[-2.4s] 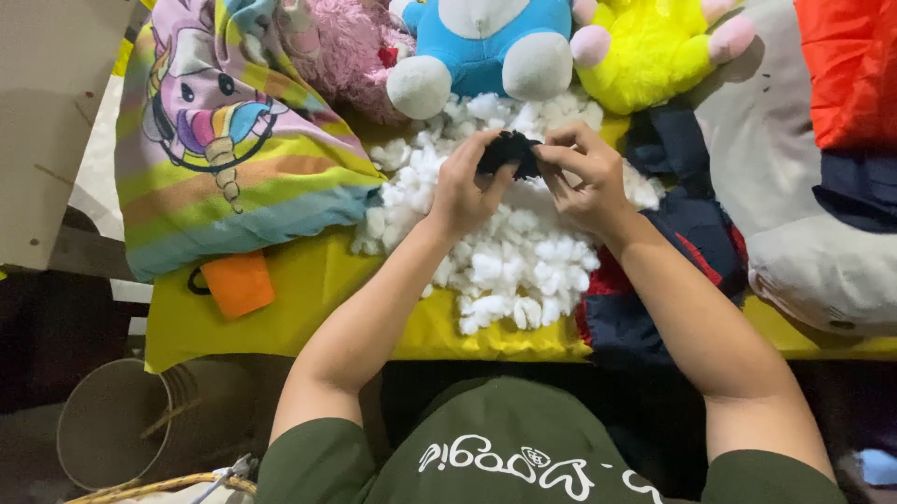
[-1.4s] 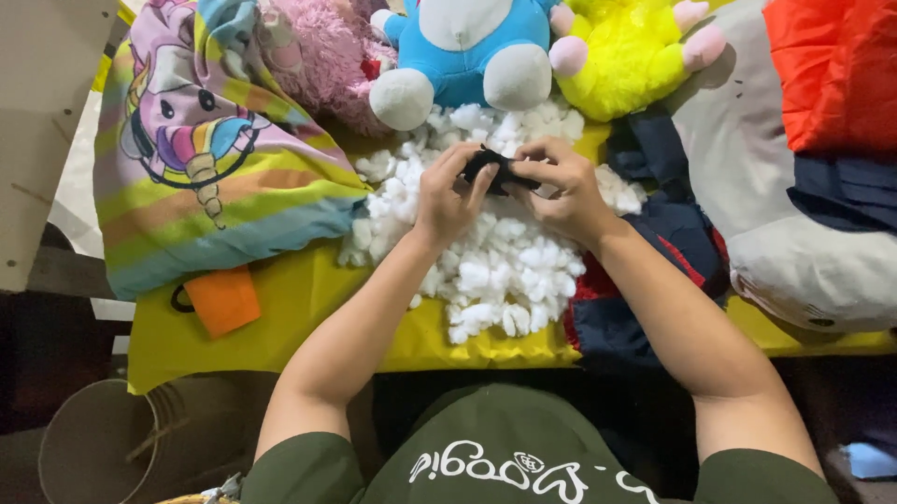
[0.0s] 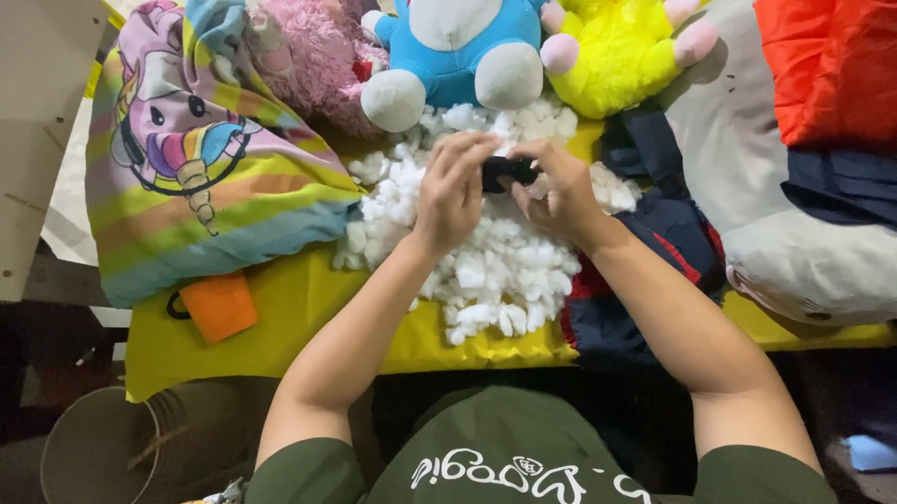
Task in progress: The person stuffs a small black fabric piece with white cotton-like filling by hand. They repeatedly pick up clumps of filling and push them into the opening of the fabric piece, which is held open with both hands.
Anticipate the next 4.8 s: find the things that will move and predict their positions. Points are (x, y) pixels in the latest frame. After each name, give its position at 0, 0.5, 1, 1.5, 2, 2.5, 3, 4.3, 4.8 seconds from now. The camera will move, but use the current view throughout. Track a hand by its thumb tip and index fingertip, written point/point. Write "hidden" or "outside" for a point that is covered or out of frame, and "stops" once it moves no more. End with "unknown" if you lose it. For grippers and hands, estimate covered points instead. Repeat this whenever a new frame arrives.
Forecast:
small black fabric piece: (507, 172) (513, 172) (505, 170) (515, 165) (517, 173) (539, 190) (599, 153) (636, 140) (568, 158)
left hand: (475, 158)/(500, 144) (499, 172)/(501, 172) (502, 170)/(487, 180) (507, 170)/(499, 161) (506, 176)/(503, 181) (511, 187)/(519, 190) (524, 191)/(530, 186) (601, 173)/(586, 169) (493, 160)/(497, 161)
right hand: (509, 180)/(506, 155) (497, 187)/(504, 151) (508, 168)/(495, 143) (509, 172)/(510, 152) (505, 176)/(497, 137) (522, 195)/(519, 167) (568, 146)/(591, 143) (615, 124)/(625, 114) (607, 179)/(580, 147)

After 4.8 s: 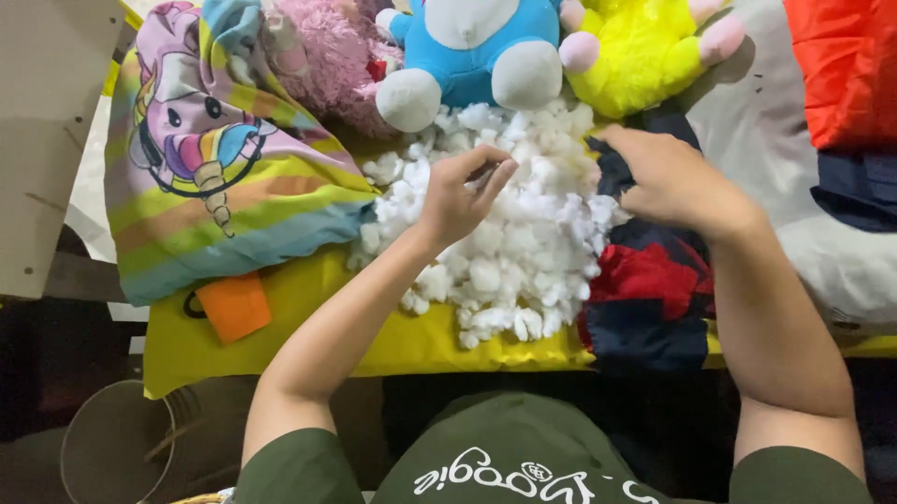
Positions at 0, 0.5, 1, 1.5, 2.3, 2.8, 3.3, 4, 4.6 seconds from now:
small black fabric piece: (587, 161) (523, 178) (532, 178) (540, 179) (564, 163) (530, 193) (532, 191) (562, 158) (529, 185)
small tuft of white filling: (486, 171) (480, 169) (499, 171) (508, 175) (488, 172) (500, 181) (503, 185) (494, 170) (498, 183)
left hand: (510, 165)/(514, 166) (495, 167)/(492, 153) (501, 179)/(496, 164) (500, 179)/(505, 169) (490, 170)/(492, 167) (496, 178)/(501, 181) (499, 182)/(507, 177) (494, 172)/(488, 180) (499, 180)/(501, 184)
right hand: (627, 184)/(599, 150) (494, 210)/(513, 123) (511, 179)/(515, 160) (517, 168)/(521, 160) (549, 154)/(542, 148) (503, 198)/(499, 175) (507, 194)/(513, 176) (522, 169)/(580, 108) (503, 201)/(535, 163)

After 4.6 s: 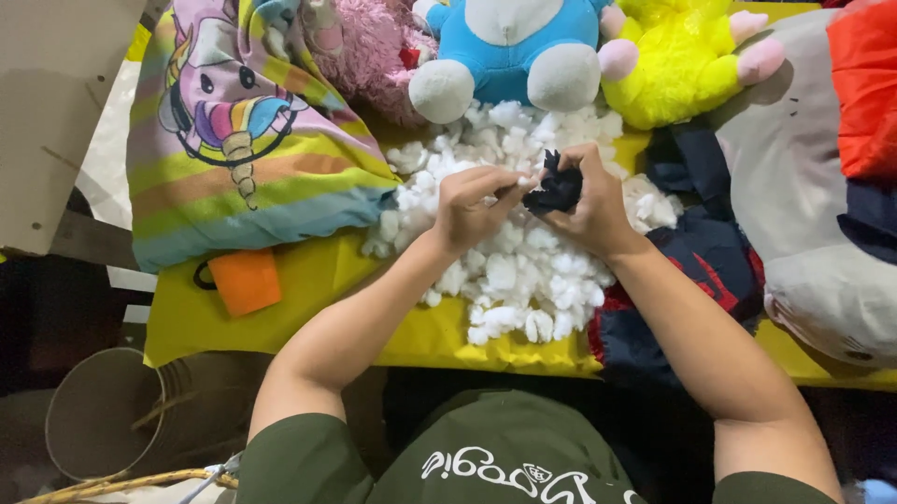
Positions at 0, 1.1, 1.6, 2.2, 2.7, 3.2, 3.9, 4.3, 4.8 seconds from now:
left hand: (529, 178)/(530, 182) (511, 169)/(529, 167) (529, 173)/(532, 174) (522, 170)/(525, 173) (513, 163)/(517, 162) (510, 162)/(513, 157) (532, 177)/(525, 167) stops
right hand: (527, 200)/(564, 165) (529, 195)/(549, 161) (521, 198)/(545, 165) (526, 208)/(553, 140) (530, 200)/(551, 172) stops

